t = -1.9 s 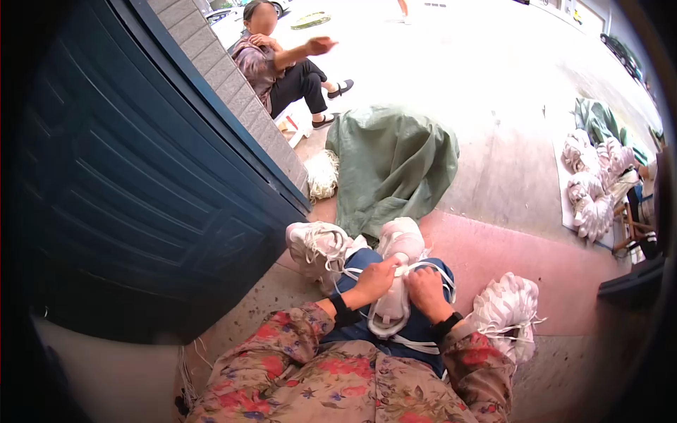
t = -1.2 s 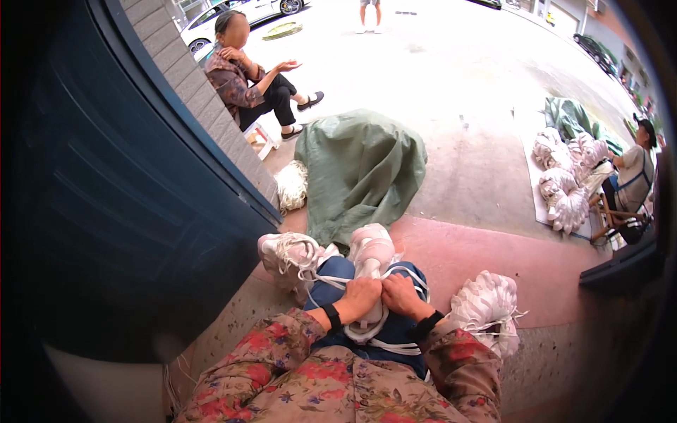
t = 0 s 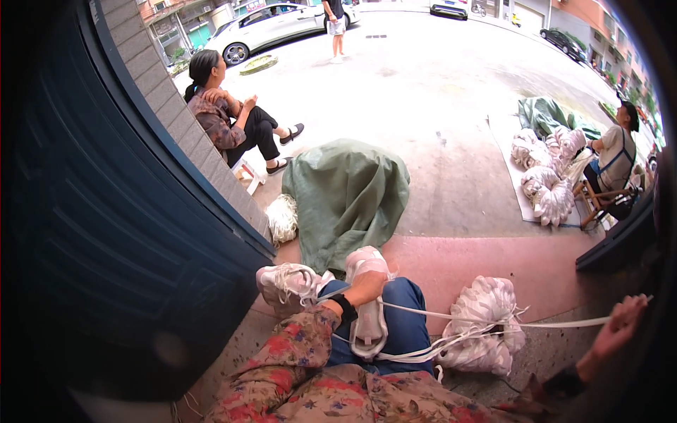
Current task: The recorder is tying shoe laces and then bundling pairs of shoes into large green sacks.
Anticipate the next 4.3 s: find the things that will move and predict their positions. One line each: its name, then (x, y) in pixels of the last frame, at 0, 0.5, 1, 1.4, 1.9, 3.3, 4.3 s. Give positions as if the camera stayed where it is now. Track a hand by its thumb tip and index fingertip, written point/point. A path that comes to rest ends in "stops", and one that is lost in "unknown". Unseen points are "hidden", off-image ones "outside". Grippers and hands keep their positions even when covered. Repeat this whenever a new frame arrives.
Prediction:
white shoelace: (487, 321) (443, 310) (364, 298) (368, 297) (361, 296) stops
left hand: (387, 282)/(383, 284) (371, 284)/(371, 286) (355, 298)/(354, 297) (357, 297)/(356, 296) (358, 305)/(354, 296) (355, 307)/(354, 305) (357, 294)/(356, 296)
right hand: (638, 304)/(634, 307) (610, 283)/(611, 277) (375, 303)/(374, 310) (369, 304)/(368, 313) (367, 298)/(369, 301) (363, 306)/(365, 306) (363, 304)/(370, 302)

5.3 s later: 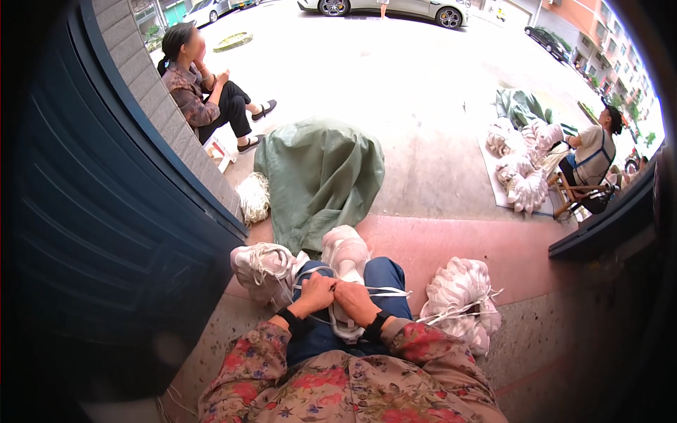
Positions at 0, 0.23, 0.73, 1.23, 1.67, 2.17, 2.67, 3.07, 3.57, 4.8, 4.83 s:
pale pink shoe upper: (348, 279) (350, 277) (350, 284) (349, 292) stops
white shoelace: (334, 281) (335, 280) (337, 277) (358, 281) (352, 280) (346, 277) (344, 278) (351, 283) (408, 216) (389, 221) (394, 218)
left hand: (334, 289)/(339, 285) (336, 290)/(338, 283) (277, 313)/(280, 306) (359, 293)/(359, 288) (351, 283)/(350, 285) (350, 282)/(350, 284) (349, 286)/(349, 287) (329, 272)/(330, 264) (336, 272)/(333, 270) (346, 274)/(333, 281) (346, 275)/(333, 282)
right hand: (342, 293)/(341, 290) (341, 291)/(341, 291) (364, 311)/(368, 314) (366, 279)/(364, 286) (359, 280)/(351, 278) (355, 277)/(347, 273) (352, 281)/(348, 278) (371, 263)/(360, 268) (539, 133)/(498, 93) (493, 119)/(467, 95) (491, 119)/(467, 95)

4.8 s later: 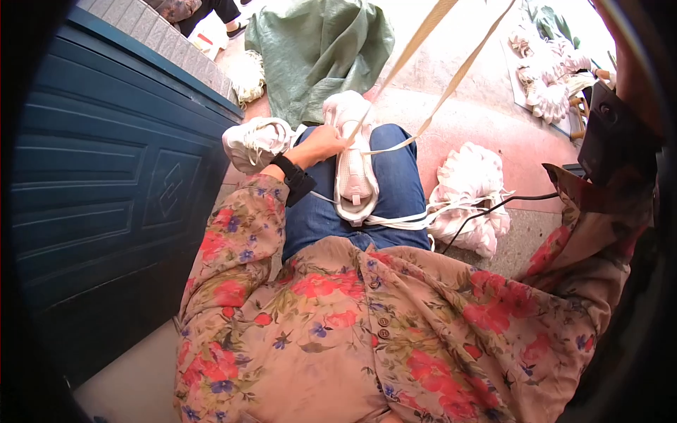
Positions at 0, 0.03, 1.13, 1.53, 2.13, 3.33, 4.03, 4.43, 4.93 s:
white shoelace: (407, 69) (413, 66) (445, 82) (417, 90) outside (356, 146) (351, 153) (355, 142) (356, 151)
left hand: (350, 144)/(335, 153) (350, 145)/(336, 153) (335, 146)/(328, 150) (350, 142)/(353, 138) (377, 124)/(375, 131) (294, 151)/(300, 150) (330, 161)/(330, 163) (338, 150)/(335, 156) (346, 170)/(336, 170)

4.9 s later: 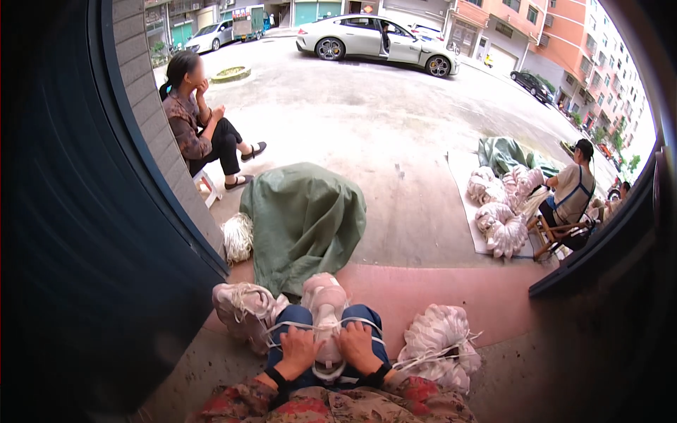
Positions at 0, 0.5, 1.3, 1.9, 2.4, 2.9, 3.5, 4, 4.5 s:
white shoelace: (327, 327) (326, 326) (335, 323) (351, 313) (456, 340) (380, 324) (321, 328) stops
left hand: (319, 341)/(310, 341) (310, 342)/(310, 339) (328, 325)/(325, 323) (341, 313)/(340, 304) (344, 328)/(345, 320) (308, 322)/(311, 315) (309, 332)/(310, 329) (310, 328)/(308, 332) (311, 328)/(307, 333)
right hand: (335, 337)/(343, 337) (340, 337)/(340, 333) (337, 337)/(334, 331) (357, 323)/(353, 318) (591, 316)/(590, 305) (509, 280)/(503, 276) (340, 348)/(350, 350) (326, 338)/(327, 336) (321, 336)/(321, 335)

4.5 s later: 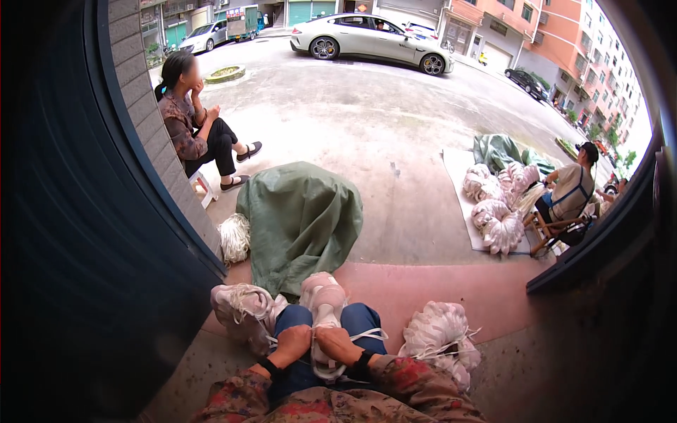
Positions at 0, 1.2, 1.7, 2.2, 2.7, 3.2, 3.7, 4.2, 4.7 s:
white shoelace: (323, 328) (313, 329) (312, 328) (314, 330) (312, 329) (304, 331) stops
left hand: (309, 330)/(306, 335) (310, 338)/(308, 334) (311, 336)/(308, 333) (312, 341)/(308, 336) (310, 338)/(307, 335) (303, 338)/(301, 328) (261, 402)/(262, 399) (274, 377)/(274, 375) (286, 363)/(286, 361)

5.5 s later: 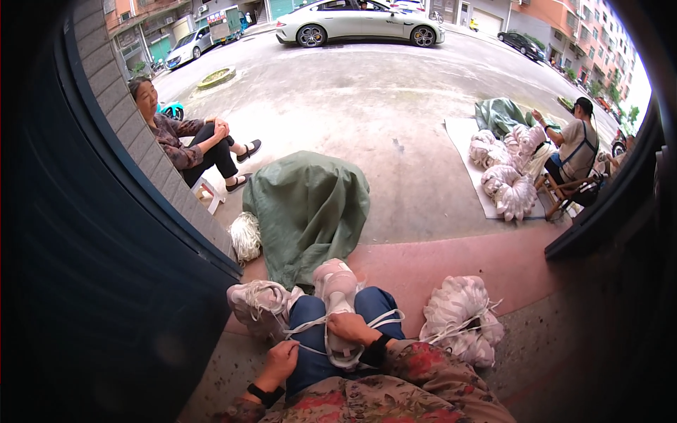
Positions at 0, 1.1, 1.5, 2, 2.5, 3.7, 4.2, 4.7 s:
white shoelace: (315, 323) (322, 318) (347, 314) (455, 296) (458, 310) (459, 305) stops
left hand: (297, 347)/(297, 343) (315, 323)/(316, 319) (300, 310)/(300, 304) (330, 318)/(327, 315) (334, 325)/(332, 314) (334, 329)/(336, 317) unknown
right hand: (329, 322)/(333, 323) (327, 323)/(330, 324) (391, 271)/(391, 285) (597, 231)/(594, 249) (613, 264)/(605, 277) (604, 257)/(601, 257) unknown

